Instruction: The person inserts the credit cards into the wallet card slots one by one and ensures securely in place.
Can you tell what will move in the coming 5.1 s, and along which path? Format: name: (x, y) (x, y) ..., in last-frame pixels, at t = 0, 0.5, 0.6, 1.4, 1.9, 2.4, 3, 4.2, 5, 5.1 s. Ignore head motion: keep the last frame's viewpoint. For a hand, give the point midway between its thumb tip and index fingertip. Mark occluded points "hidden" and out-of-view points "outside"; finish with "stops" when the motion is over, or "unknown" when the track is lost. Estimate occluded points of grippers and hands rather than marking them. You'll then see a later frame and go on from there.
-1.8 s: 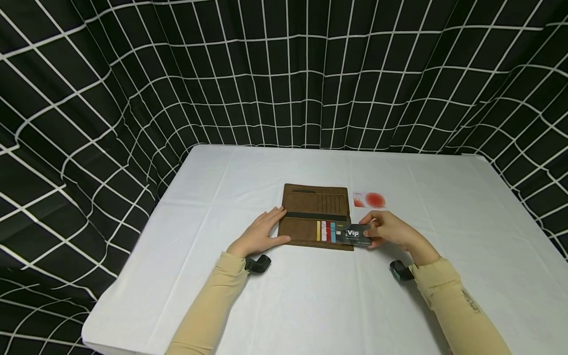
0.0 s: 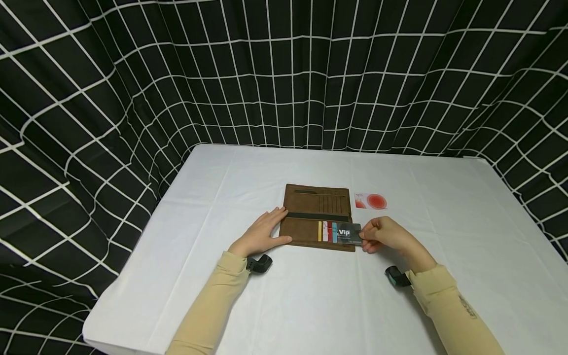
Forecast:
right hand: (367, 237) (364, 236) (363, 236) (358, 235) (355, 235) (352, 234) stops

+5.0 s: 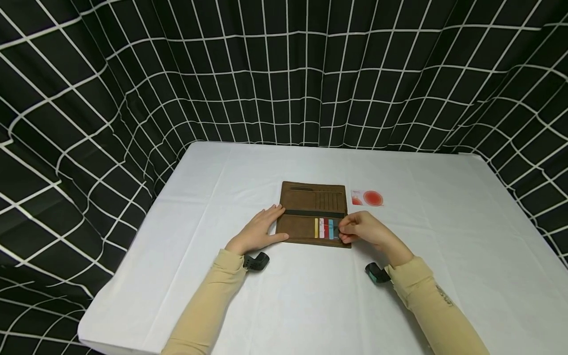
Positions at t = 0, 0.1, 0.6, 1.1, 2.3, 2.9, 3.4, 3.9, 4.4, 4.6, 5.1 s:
right hand: (346, 230) (346, 231) (347, 232) (352, 227) (381, 197) (385, 190) (382, 198) (382, 198) (384, 199) (385, 200) (389, 198)

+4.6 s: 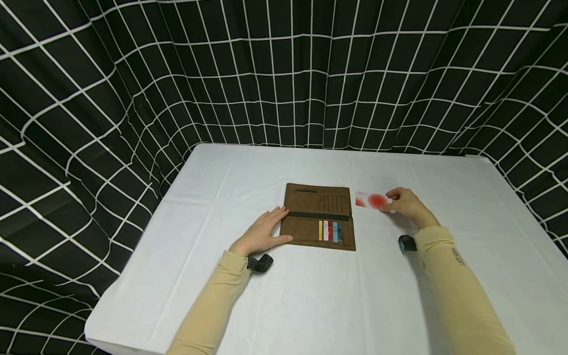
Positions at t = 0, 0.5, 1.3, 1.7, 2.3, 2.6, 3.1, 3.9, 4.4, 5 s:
white card with red circle: (373, 200) (373, 198) (375, 196) (374, 198) (367, 218) (365, 222) (362, 226) (360, 235) (360, 233) (353, 231)
right hand: (390, 202) (394, 200) (393, 195) (390, 197) (387, 215) (384, 219) (381, 223) (377, 230) (374, 230) (361, 227)

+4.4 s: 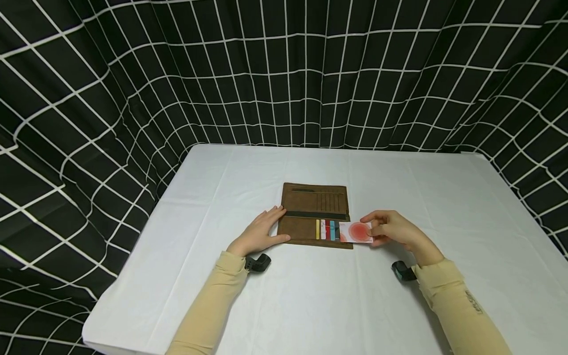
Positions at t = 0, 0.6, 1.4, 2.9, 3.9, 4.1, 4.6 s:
white card with red circle: (357, 232) (350, 230) (347, 230) (346, 229) (344, 230) stops
right hand: (370, 228) (358, 225) (356, 226) (354, 225) (351, 226) stops

